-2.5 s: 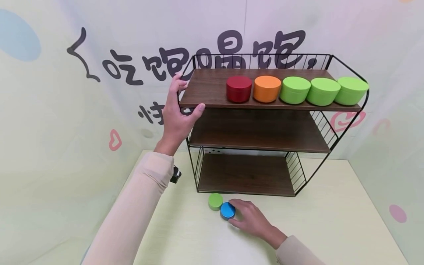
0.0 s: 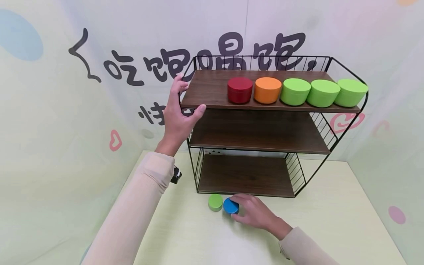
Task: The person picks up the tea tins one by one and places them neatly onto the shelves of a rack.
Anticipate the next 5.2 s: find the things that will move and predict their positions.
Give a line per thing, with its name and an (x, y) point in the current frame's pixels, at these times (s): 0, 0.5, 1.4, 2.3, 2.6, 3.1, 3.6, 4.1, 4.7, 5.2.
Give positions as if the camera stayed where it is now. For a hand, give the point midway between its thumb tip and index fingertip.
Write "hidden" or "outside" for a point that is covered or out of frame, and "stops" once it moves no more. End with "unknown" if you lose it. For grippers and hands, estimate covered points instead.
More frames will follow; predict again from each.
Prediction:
blue round tea tin: (231, 206) (231, 198) (227, 183) (223, 151) (222, 138) (219, 112) (216, 89) (215, 84) (217, 85) (218, 88)
right hand: (225, 206) (224, 200) (221, 186) (217, 156) (216, 143) (213, 119) (210, 95) (209, 86) stops

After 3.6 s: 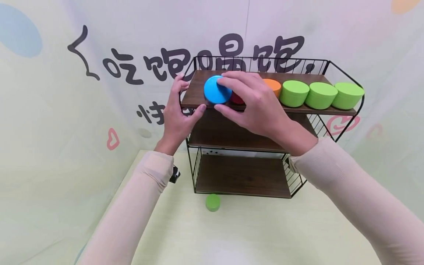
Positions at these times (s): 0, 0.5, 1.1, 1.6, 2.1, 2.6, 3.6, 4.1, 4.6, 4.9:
right hand: (211, 95) (210, 87) (209, 86) (211, 87) (213, 88) (217, 87) (229, 137) (227, 165) (217, 182) (217, 187)

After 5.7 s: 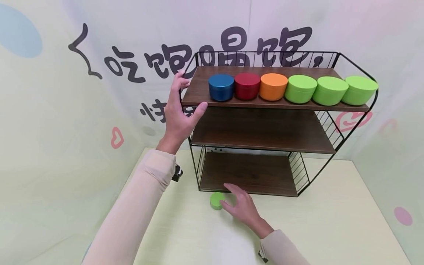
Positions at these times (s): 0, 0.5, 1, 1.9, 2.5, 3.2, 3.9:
green round tea tin: (217, 200) (217, 200) (217, 200) (216, 201) (216, 206) (213, 202) (206, 191)
right hand: (217, 193) (214, 196) (212, 198) (211, 200) (211, 205) (209, 202) (204, 192)

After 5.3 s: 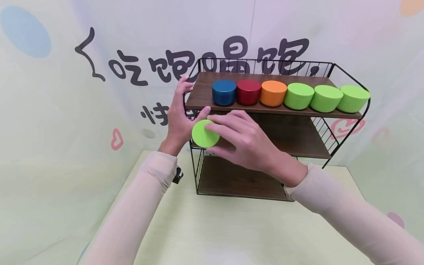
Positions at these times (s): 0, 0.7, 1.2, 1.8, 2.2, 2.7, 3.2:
green round tea tin: (205, 134) (201, 96) (199, 88) stops
right hand: (202, 141) (196, 101) (194, 91) stops

